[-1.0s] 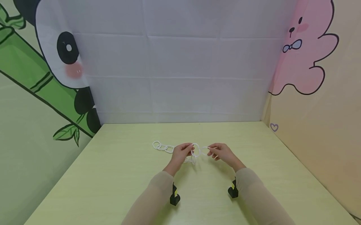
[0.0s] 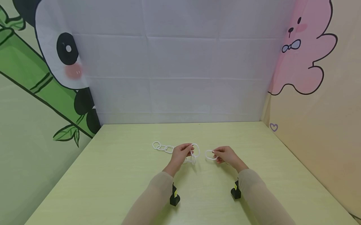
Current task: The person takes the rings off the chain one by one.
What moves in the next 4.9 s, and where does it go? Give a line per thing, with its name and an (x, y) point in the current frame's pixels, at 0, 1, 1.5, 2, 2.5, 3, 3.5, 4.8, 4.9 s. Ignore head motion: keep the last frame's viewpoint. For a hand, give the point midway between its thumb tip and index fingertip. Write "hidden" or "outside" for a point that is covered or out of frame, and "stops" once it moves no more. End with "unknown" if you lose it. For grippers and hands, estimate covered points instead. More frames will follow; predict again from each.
white plastic ring: (211, 155) (213, 158) (214, 160) (215, 161) (216, 163) stops
right hand: (208, 152) (210, 155) (211, 157) (212, 158) (213, 160) (214, 161) (214, 160) (211, 137) (210, 136)

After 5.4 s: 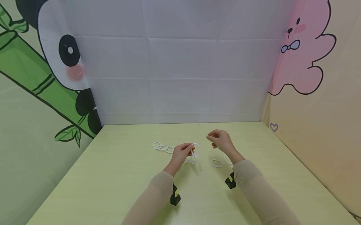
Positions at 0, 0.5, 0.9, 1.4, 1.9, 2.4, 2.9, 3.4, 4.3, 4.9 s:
right hand: (202, 137) (196, 142) (193, 148) (193, 150) (192, 150) (193, 149) (194, 148) (196, 146) stops

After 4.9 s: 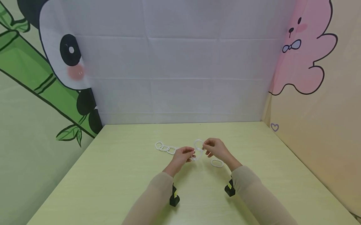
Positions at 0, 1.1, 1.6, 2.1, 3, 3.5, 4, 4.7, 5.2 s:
white plastic ring: (199, 146) (200, 152) stops

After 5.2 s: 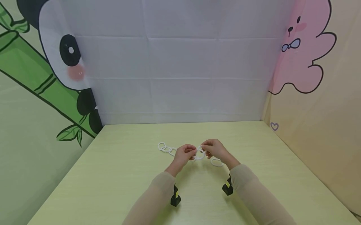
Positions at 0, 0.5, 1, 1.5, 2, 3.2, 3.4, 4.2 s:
white plastic ring: (201, 152) (202, 152) (203, 151) (206, 148) (212, 146) (215, 150) stops
right hand: (196, 146) (197, 146) (198, 146) (203, 143) (209, 141) (213, 147) (213, 148) (212, 150)

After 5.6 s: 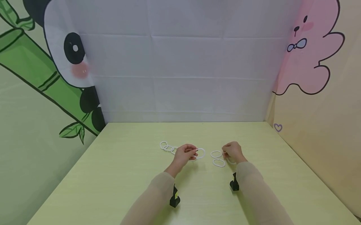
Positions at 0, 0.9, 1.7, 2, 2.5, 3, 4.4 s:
right hand: (218, 148) (209, 136) (198, 139) (195, 143) (194, 148) (195, 149) (198, 144)

